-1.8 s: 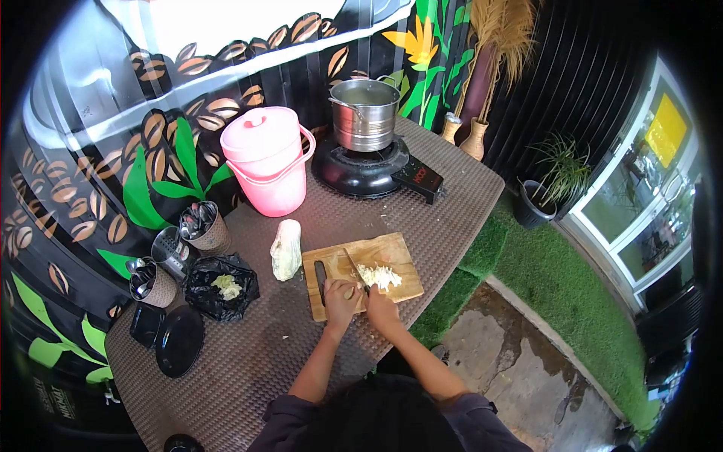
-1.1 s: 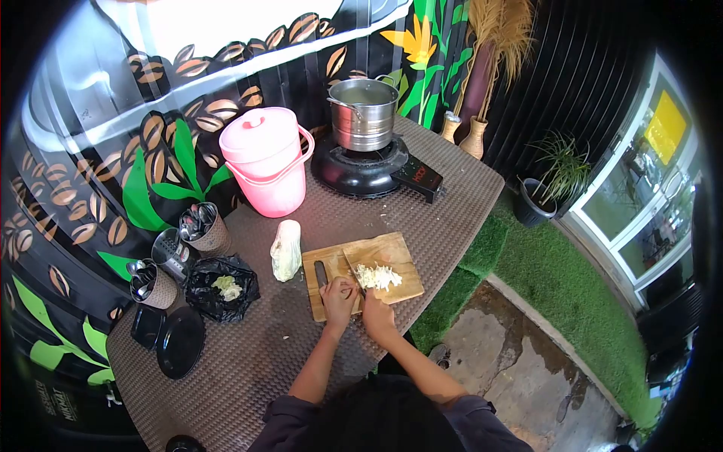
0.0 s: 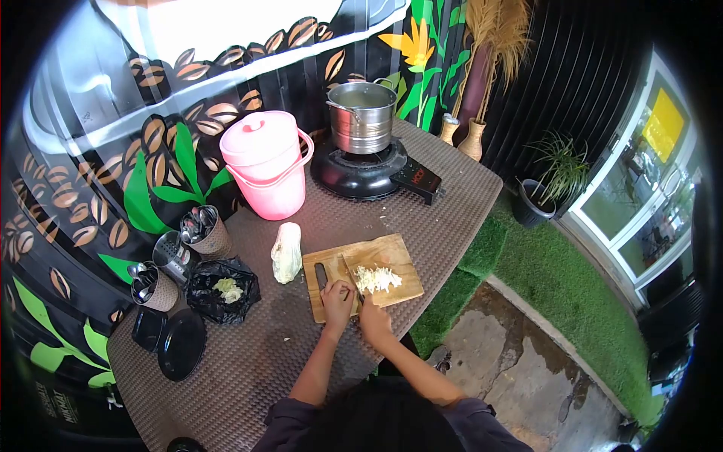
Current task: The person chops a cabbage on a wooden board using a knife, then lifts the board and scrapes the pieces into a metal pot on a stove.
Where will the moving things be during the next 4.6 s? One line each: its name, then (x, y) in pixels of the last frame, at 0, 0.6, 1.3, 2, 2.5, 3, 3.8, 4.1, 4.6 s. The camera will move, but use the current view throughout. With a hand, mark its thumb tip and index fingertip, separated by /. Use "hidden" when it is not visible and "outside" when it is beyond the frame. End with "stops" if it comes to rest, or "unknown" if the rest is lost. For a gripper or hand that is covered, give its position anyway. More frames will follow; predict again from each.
black-handled kitchen knife: (354, 279) (355, 278) (374, 280) (382, 284) (389, 287) (392, 291) (413, 266) (411, 271) (402, 281)
left hand: (353, 289)/(350, 289) (355, 290)/(351, 290) (368, 285)/(362, 285) (386, 289)/(365, 268) (391, 283)/(363, 261) (378, 266)/(367, 264) (397, 292)/(403, 276) (399, 286)/(397, 278) (390, 291)/(389, 273)
right hand: (362, 307)/(369, 303) (362, 304)/(370, 301) (391, 305)/(398, 298) (399, 306)/(404, 297) (405, 308)/(411, 298) (406, 311)/(411, 304) (423, 287)/(424, 294) (421, 295)/(422, 301) (405, 303)/(413, 304)

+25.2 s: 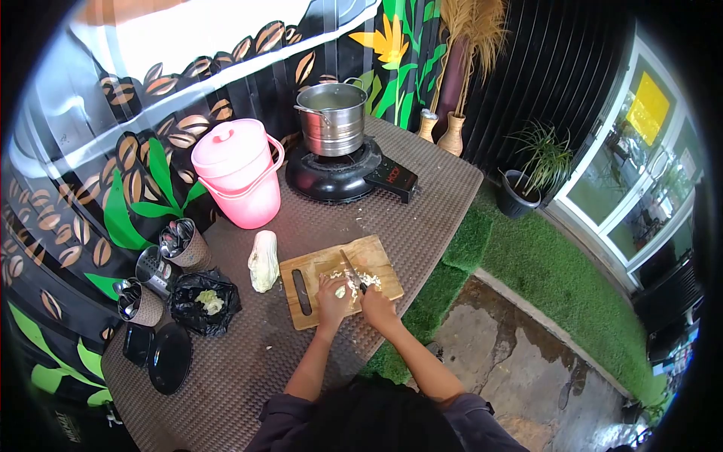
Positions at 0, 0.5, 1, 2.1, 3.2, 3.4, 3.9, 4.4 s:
left hand: (348, 285)/(348, 283) (346, 285)/(345, 279) (347, 285)/(348, 279) (346, 283)/(343, 282) (326, 300)/(336, 285) (333, 298)/(333, 286) (347, 288)/(344, 280) (347, 283)/(345, 280)

